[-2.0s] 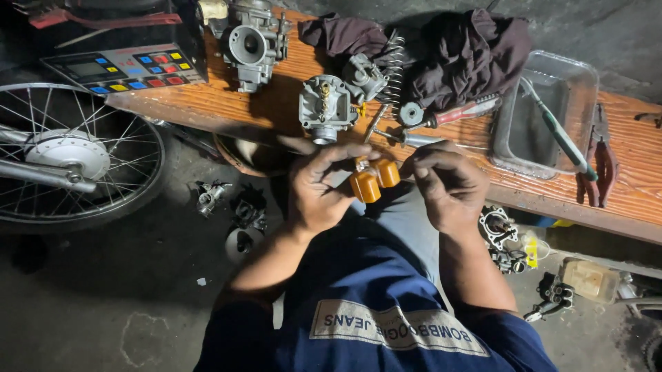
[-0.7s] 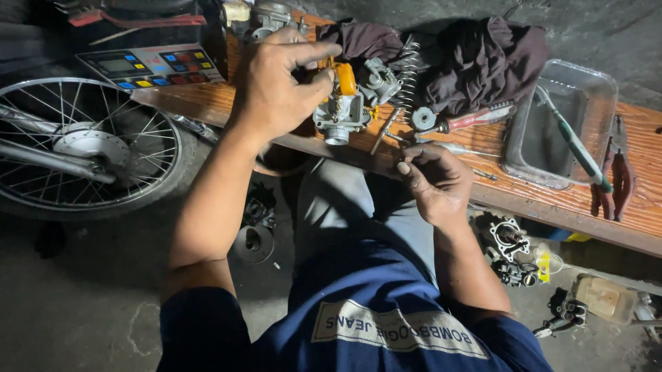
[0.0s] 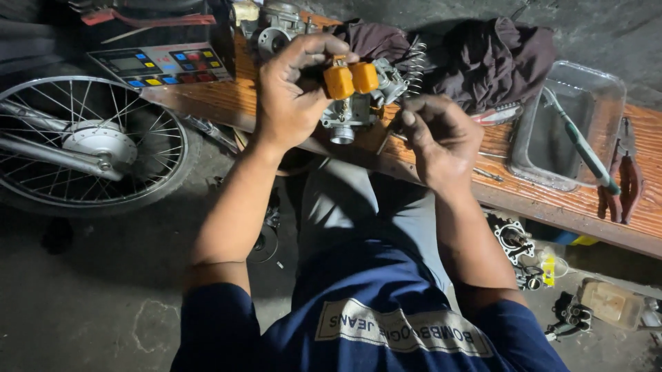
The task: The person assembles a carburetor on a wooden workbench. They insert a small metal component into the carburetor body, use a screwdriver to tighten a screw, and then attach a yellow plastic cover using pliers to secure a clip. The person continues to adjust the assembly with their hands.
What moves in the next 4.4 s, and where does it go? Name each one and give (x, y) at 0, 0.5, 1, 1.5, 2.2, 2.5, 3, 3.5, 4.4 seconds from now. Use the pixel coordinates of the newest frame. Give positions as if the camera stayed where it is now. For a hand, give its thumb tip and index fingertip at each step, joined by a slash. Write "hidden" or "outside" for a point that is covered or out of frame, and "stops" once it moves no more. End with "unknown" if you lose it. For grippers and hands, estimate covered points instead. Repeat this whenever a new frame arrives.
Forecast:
yellow twin carburetor float: (351, 79) (356, 90) (353, 88) (345, 89) (337, 69) (326, 55) (322, 56) (329, 60) (345, 56)
left hand: (348, 77)/(343, 49) (356, 87)/(354, 65) (347, 107)/(353, 62) (339, 111)/(335, 67) (330, 98)/(322, 60) (312, 82)/(319, 63) (312, 84)/(313, 62) (318, 85)/(318, 65) (339, 83)/(326, 54)
right hand: (411, 119)/(407, 111) (370, 111)/(381, 78) (362, 104)/(379, 80) (353, 105)/(371, 78) (380, 85)/(376, 73) (364, 84)/(384, 64) (355, 71)/(353, 72) (350, 77)/(353, 74) (364, 84)/(367, 86)

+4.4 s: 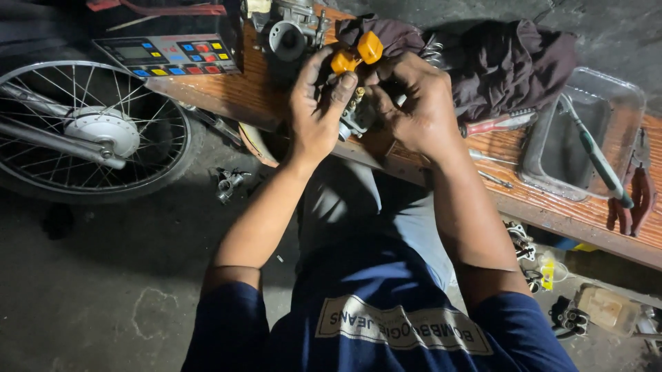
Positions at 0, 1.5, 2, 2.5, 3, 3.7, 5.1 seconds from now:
yellow twin carburetor float: (358, 55) (360, 91) (350, 97) (354, 100) stops
open gray carburetor body: (355, 109) (357, 107) (348, 108) (356, 106) (358, 104) (365, 102) (367, 103)
left hand: (350, 83)/(338, 51) (349, 107)/(352, 66) (339, 105)/(347, 67) (366, 130)/(346, 69) (372, 126)/(345, 75) (367, 121)/(345, 71) (360, 123)/(336, 75)
right hand: (376, 85)/(379, 87) (381, 122)/(394, 76) (360, 129)/(377, 100) (369, 130)/(378, 103) (375, 124)/(383, 104) (391, 128)/(397, 109) (543, 129)/(550, 121)

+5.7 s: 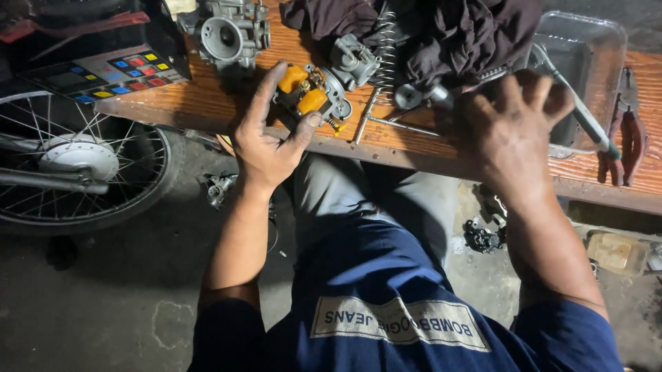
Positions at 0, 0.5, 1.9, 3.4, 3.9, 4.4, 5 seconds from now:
yellow twin carburetor float: (302, 90) (302, 92) (302, 90) (301, 89) (297, 90) (293, 90) (289, 85)
silver-handled screwdriver: (440, 95) (446, 84) hidden (468, 116) stops
left hand: (314, 118)/(276, 71) (314, 121)/(277, 73) (314, 116)/(279, 69) (312, 112)/(283, 61) (308, 111)/(279, 59) (301, 112)/(257, 55) (289, 111)/(274, 60)
right hand: (465, 123)/(479, 111) (446, 111)/(480, 97) (476, 141)/(448, 128) (432, 146)/(424, 141) (351, 135)/(348, 137) (341, 150)/(345, 153) (337, 155)/(336, 156)

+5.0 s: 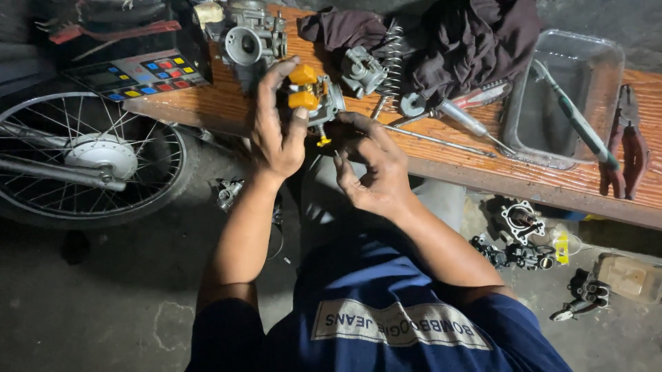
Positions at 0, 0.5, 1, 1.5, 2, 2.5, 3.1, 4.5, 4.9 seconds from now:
small metal float pin: (336, 154) (342, 150) (347, 146) (353, 142) (356, 120) (330, 128) (309, 144) (330, 120) (325, 125)
right hand: (344, 154)/(343, 155) (379, 134)/(376, 138) (371, 140)/(370, 144) (357, 143)/(364, 150) (357, 124)/(362, 109) (330, 134)/(333, 126) (314, 145)/(314, 142) (342, 123)/(341, 118) (339, 131)/(336, 122)

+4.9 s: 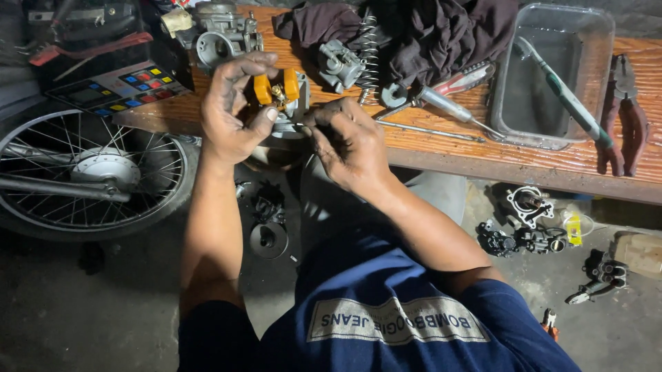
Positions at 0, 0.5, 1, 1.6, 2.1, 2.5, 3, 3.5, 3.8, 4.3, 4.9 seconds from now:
yellow twin carburetor float: (277, 88) (274, 98) (273, 116) (276, 117) (272, 110) (269, 109) (269, 106) (271, 105) (270, 105) (274, 109) (273, 109)
small metal float pin: (298, 125) (303, 120) hidden hidden hidden hidden hidden (303, 108) (300, 108) (301, 106) hidden
left hand: (272, 104)/(263, 73) (294, 114)/(277, 91) (283, 125)/(273, 99) (286, 130)/(262, 97) (287, 126)/(251, 87) (282, 127)/(254, 85) (282, 124)/(253, 81) (282, 121)/(252, 78) (283, 122)/(250, 77) (292, 124)/(253, 84) (293, 124)/(265, 81)
right hand: (313, 129)/(309, 120) (305, 122)/(306, 115) (310, 104)/(309, 98) (314, 105)/(314, 102) (313, 111)/(313, 107) (310, 113)/(312, 109) (308, 107)/(309, 103) (311, 114)/(312, 110) (306, 113)/(308, 104) (308, 110)/(312, 100) (310, 117)/(310, 103)

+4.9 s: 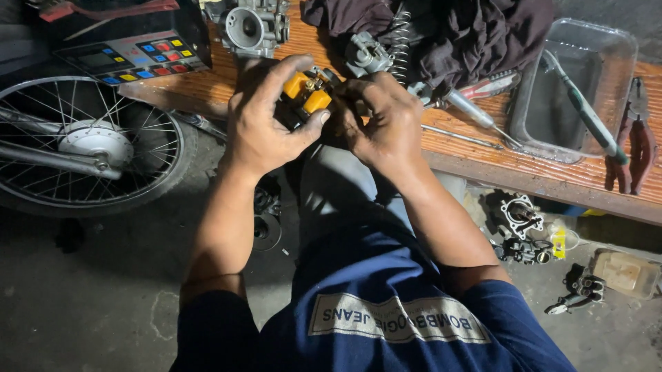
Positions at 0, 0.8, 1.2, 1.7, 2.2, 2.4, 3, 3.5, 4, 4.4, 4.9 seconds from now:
yellow twin carburetor float: (307, 93) (315, 94) (315, 95) (312, 95) (313, 94) (311, 91) (282, 57) (273, 58) (277, 72) (305, 90) (311, 90)
left hand: (323, 111)/(304, 63) (324, 105)/(323, 71) (321, 106)/(320, 70) (320, 108)/(318, 72) (321, 109)/(319, 70) (315, 100)/(321, 58) (253, 58)/(269, 25) (241, 52)/(257, 26) (296, 90)/(269, 40) (326, 106)/(297, 57) (330, 105)/(306, 58)
right hand: (345, 104)/(345, 91) (340, 91)/(342, 85) stops

